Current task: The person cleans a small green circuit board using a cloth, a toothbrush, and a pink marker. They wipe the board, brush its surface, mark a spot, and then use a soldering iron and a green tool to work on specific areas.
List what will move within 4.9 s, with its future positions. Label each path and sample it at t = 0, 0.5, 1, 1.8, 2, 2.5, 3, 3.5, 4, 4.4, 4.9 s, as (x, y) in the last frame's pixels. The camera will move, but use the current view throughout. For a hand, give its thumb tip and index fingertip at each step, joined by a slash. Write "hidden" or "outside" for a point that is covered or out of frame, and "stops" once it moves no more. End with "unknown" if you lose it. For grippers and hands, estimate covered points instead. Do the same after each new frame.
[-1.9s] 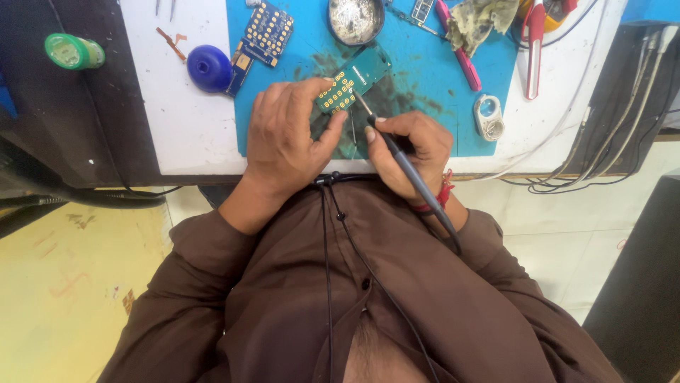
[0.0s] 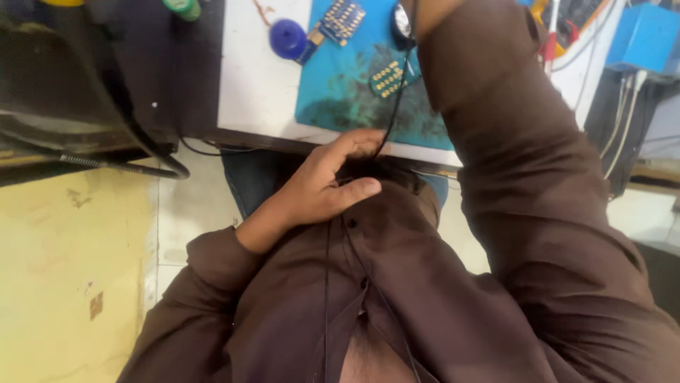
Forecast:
small green circuit board: (395, 76) hidden hidden (389, 57) (388, 53) (387, 46) (389, 63) stops
stained yellowish cloth: (494, 25) (494, 25) (494, 25) (494, 25) (494, 25) (494, 34) (494, 43) (384, 131) (375, 136) (385, 130) (370, 118)
left hand: (378, 186)/(382, 133) (234, 146)/(170, 118) (315, 148)/(311, 140) (369, 82)/(365, 70) (368, 78)/(363, 66) (364, 75)/(359, 63) (372, 100)/(362, 65) (390, 153)/(372, 96) (367, 106)/(381, 115) (385, 129)/(377, 113) (348, 93)/(355, 95)

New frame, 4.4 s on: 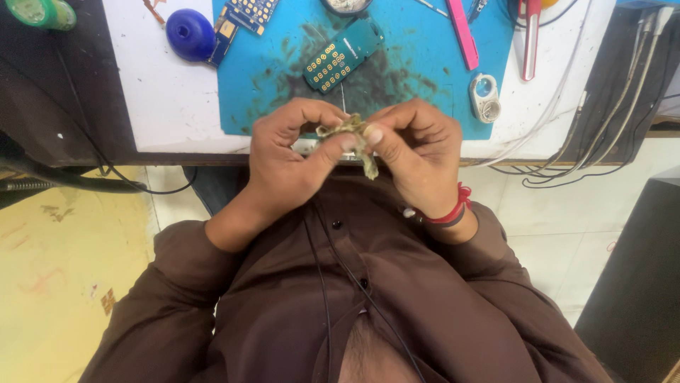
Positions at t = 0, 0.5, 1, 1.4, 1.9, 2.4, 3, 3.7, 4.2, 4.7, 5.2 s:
small green circuit board: (343, 56) (343, 56) (343, 56) (343, 56) (340, 56) (346, 50) (342, 55) (322, 63) stops
stained yellowish cloth: (352, 138) (333, 125) (352, 117) (409, 69) (348, 65) (348, 66) (344, 61) (329, 50) stops
left hand: (350, 139)/(339, 120) (302, 96)/(313, 96) (329, 109)/(323, 103) (340, 123)/(333, 95) (330, 96)/(316, 46) (331, 95)/(318, 50) (329, 93)/(316, 48) (329, 95)/(316, 47) (327, 94)/(314, 45) (329, 92)/(316, 43) (325, 96)/(308, 41)
right hand: (376, 133)/(379, 135) (390, 108)/(379, 99) (392, 141)/(381, 137) (407, 83)/(405, 71) (351, 81)/(345, 65) (353, 85)/(345, 69) (353, 81)/(339, 61) (341, 85)/(330, 61) (337, 81)/(325, 56) (344, 75)/(336, 60) (342, 73)/(331, 58)

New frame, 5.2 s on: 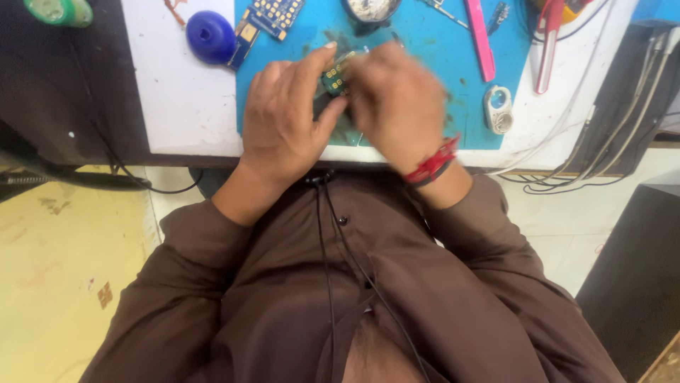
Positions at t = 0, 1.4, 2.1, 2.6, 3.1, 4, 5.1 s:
small green circuit board: (342, 76) (331, 80) (356, 68) (353, 93) (347, 97) (344, 89) (344, 91)
stained yellowish cloth: (351, 62) (337, 70) (429, 63) (395, 84) (380, 94) (363, 90) (362, 93)
left hand: (339, 103)/(327, 49) (338, 104)/(325, 40) (343, 103)/(331, 55) (319, 74)/(329, 37) (364, 138)/(336, 50) (351, 125)/(334, 46) (359, 126)/(333, 45)
right hand: (357, 81)/(348, 66) (350, 84)/(341, 70) (397, 61)/(421, 61) (382, 90)/(397, 83) (371, 106)/(376, 95) (352, 113)/(353, 85) (357, 114)/(357, 92)

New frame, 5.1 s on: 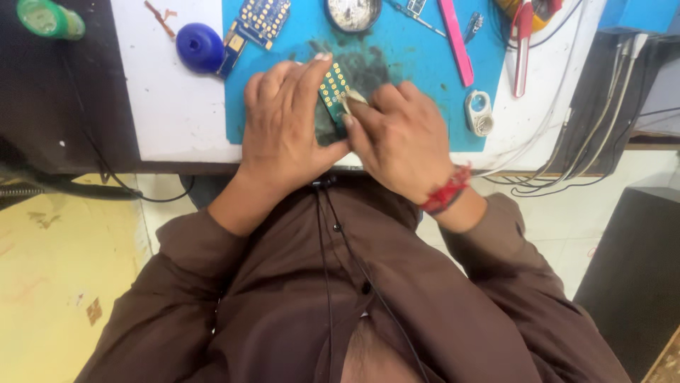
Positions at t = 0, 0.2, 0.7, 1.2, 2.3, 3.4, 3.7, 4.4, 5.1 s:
stained yellowish cloth: (354, 99) (393, 117) (390, 142) (350, 163) (358, 77) (349, 89) (343, 101) (342, 63) (348, 42)
left hand: (352, 131)/(326, 54) (358, 142)/(330, 55) (365, 161)/(365, 106) (348, 156)/(337, 154) (350, 129)/(331, 86) (350, 126)/(330, 83) stops
right hand: (350, 119)/(349, 98) (375, 122)/(389, 110) (387, 148)/(380, 141) (355, 196)/(357, 174) (368, 102)/(353, 76) (369, 105)/(359, 92) (366, 113)/(356, 102) (363, 94)/(355, 84) (366, 74)/(347, 57)

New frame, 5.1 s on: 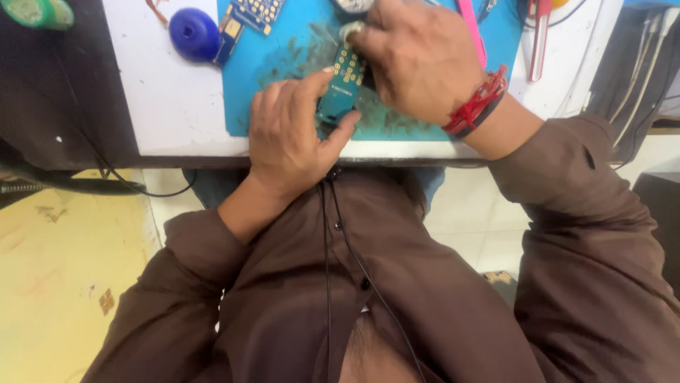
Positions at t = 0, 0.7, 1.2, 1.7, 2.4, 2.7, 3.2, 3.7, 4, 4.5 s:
small green circuit board: (345, 81) (356, 96) (357, 98) (357, 97) (356, 97) (352, 93) (358, 101) stops
red and white toothbrush: (542, 14) (538, 39) (449, 92) (399, 120) (411, 112) (452, 97) (446, 122) (419, 130) (428, 134) (403, 106)
left hand: (354, 119)/(329, 75) (339, 119)/(333, 75) (340, 119)/(329, 68) (342, 116)/(331, 68) (341, 116)/(331, 72) (336, 110)/(338, 80) (338, 118)/(329, 76) (339, 123)/(333, 94) stops
right hand: (371, 67)/(350, 50) (501, 29)/(526, 24) (454, 105)/(444, 87) (402, 126)/(394, 114) (409, 115)/(408, 100) (447, 101)/(453, 93) (447, 128)/(445, 118) (413, 136)/(405, 128) (410, 134)/(406, 127) (406, 121)/(403, 106)

